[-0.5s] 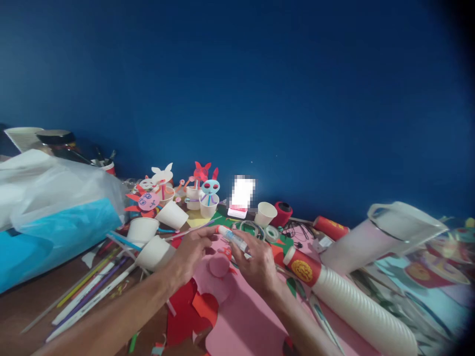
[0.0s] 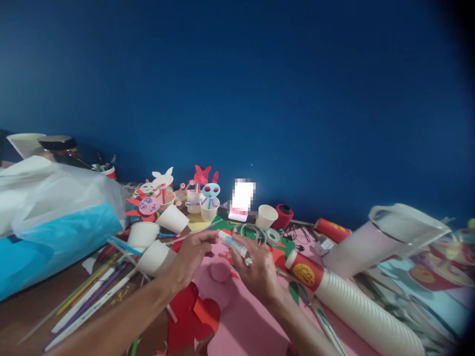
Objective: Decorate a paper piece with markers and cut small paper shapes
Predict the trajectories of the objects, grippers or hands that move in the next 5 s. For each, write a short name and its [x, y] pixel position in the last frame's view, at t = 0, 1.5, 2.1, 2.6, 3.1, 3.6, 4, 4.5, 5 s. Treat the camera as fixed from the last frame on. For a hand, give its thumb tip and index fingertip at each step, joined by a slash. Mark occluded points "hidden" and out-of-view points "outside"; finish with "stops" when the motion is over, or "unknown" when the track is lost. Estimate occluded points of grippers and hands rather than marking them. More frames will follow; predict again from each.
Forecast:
white glue stick: [233, 243] [231, 245] [237, 240] [231, 246] [234, 231] [222, 238] [247, 228] [239, 238] [222, 237]
small red paper dot: hidden hidden hidden hidden [223, 239] [222, 237] [223, 237] [219, 236] [234, 253]
left hand: [211, 248]/[223, 234] [211, 250]/[224, 236] [213, 245]/[220, 233] [214, 232]/[217, 235] [221, 237]/[223, 238] [220, 234]/[225, 235] [221, 236]/[222, 236] [217, 234]/[218, 234] [231, 250]/[234, 252]
right hand: [235, 251]/[230, 237] [233, 252]/[228, 238] [239, 246]/[234, 232] [232, 251]/[227, 238] [239, 240]/[233, 228] [227, 251]/[224, 238] [242, 239]/[238, 233] [238, 246]/[236, 241] [225, 256]/[224, 257]

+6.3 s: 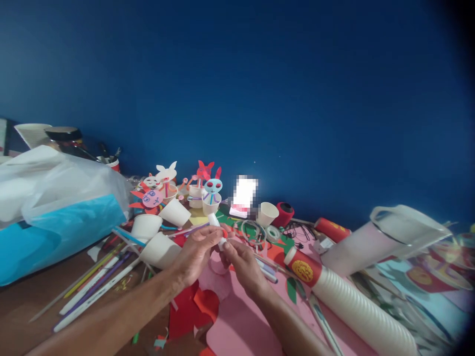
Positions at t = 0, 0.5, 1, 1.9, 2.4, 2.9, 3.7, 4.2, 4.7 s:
white glue stick: [217, 230] [217, 230] [218, 232] [202, 221] [205, 225] [204, 224] [183, 205] [192, 211] [216, 222]
left hand: [222, 233]/[227, 234] [222, 232]/[225, 234] [222, 231]/[227, 230] [208, 217]/[209, 216] [211, 220]/[211, 218] [210, 219]/[209, 217] [187, 198]/[188, 197] [200, 207]/[199, 206] [223, 237]/[224, 242]
right hand: [225, 244]/[223, 258] [224, 244]/[223, 254] [220, 247]/[226, 252] [256, 228]/[250, 228] [278, 230]/[273, 230] [265, 243]/[260, 245] [247, 242]/[241, 246] [195, 239]/[196, 234] [245, 236]/[242, 231]

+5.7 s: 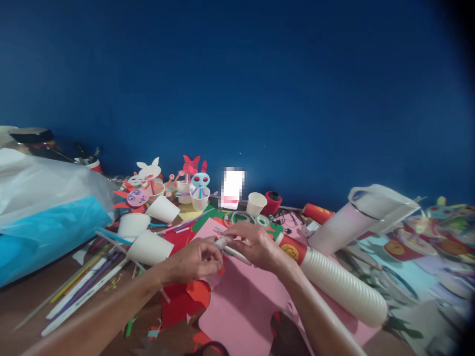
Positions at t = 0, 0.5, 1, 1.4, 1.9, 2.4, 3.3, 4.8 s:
white glue stick: [220, 243] [222, 225] [208, 224] hidden hidden hidden hidden hidden
pink paper circle: [210, 253] [210, 253] [210, 253] [210, 253] [210, 253] [210, 253] [216, 236] [216, 225]
small red paper dot: [221, 270] [217, 255] [214, 242] [211, 233] hidden hidden [222, 234] [220, 227]
left hand: [220, 265]/[223, 273] [211, 231]/[212, 237] [200, 213]/[201, 218] [211, 229]/[209, 237] [212, 235]/[212, 239] [213, 238]/[211, 244] [217, 232]/[210, 236] [218, 229]/[224, 229]
right hand: [231, 241]/[223, 236] [235, 224]/[231, 219] [216, 222]/[211, 220] [223, 235]/[217, 234] [221, 238]/[216, 239] [230, 224]/[226, 227] [226, 234]/[227, 237] [227, 228]/[225, 232]

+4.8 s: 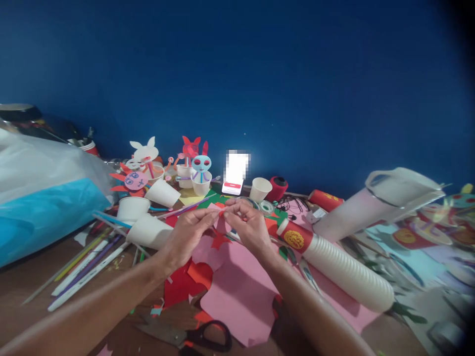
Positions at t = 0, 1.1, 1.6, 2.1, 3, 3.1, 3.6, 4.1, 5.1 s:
pink paper circle: [217, 211] [217, 214] [219, 217] [221, 226] [220, 221] [219, 222] [222, 223] [221, 223] [221, 214]
left hand: [218, 215]/[225, 215] [221, 218]/[226, 219] [219, 219]/[222, 221] [217, 217]/[218, 221] [217, 216]/[214, 224] [217, 216]/[214, 224] [218, 219]/[221, 224] [216, 220]/[213, 228] [211, 210]/[214, 216]

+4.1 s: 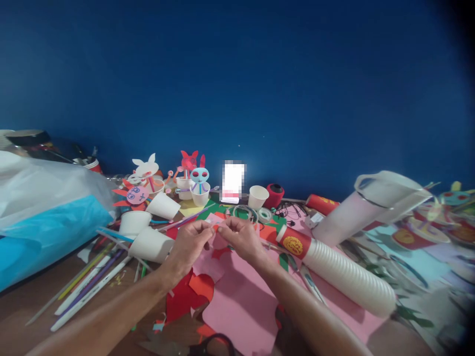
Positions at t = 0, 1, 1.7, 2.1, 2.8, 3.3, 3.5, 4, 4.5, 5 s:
pink paper circle: [219, 232] [217, 224] [212, 225] [207, 225] [208, 235] [209, 241] stops
small red paper dot: [216, 227] [215, 218] [208, 220] [203, 219] hidden hidden hidden hidden [207, 237] [207, 237]
round red paper piece: hidden hidden hidden hidden hidden hidden hidden [219, 231] [199, 208] [194, 202]
left hand: [215, 229]/[212, 238] [210, 221]/[213, 226] [217, 227]/[215, 232] [213, 225]/[209, 228] unknown
right hand: [222, 227]/[226, 236] [223, 222]/[225, 231] [222, 224]/[223, 231] [229, 218]/[228, 227] [226, 235]/[223, 234] [233, 216]/[232, 220] [233, 218]/[232, 221] [227, 228]/[221, 233] [244, 212]/[238, 211] [251, 207]/[247, 202]

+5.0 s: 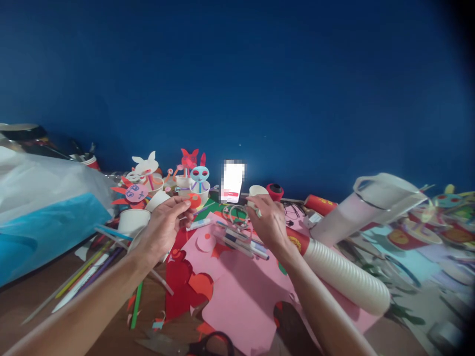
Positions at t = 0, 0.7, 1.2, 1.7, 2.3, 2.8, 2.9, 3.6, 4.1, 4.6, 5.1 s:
round red paper piece: [194, 201] [168, 181] [161, 176] [166, 181] [189, 199] [199, 203] [198, 203] [201, 207] stops
black-handled scissors: [197, 347] [197, 347] hidden hidden [236, 218] [216, 223] [216, 221] [208, 233] stops
left hand: [191, 203]/[191, 204] [168, 187]/[164, 184] [158, 184]/[156, 180] [163, 189]/[163, 184] [189, 205]/[189, 206] [195, 209]/[195, 210] [196, 209]/[196, 209] [199, 218]/[198, 221] [201, 220]/[200, 224] stops
right hand: [251, 207]/[247, 202] [199, 321]/[205, 315] unknown

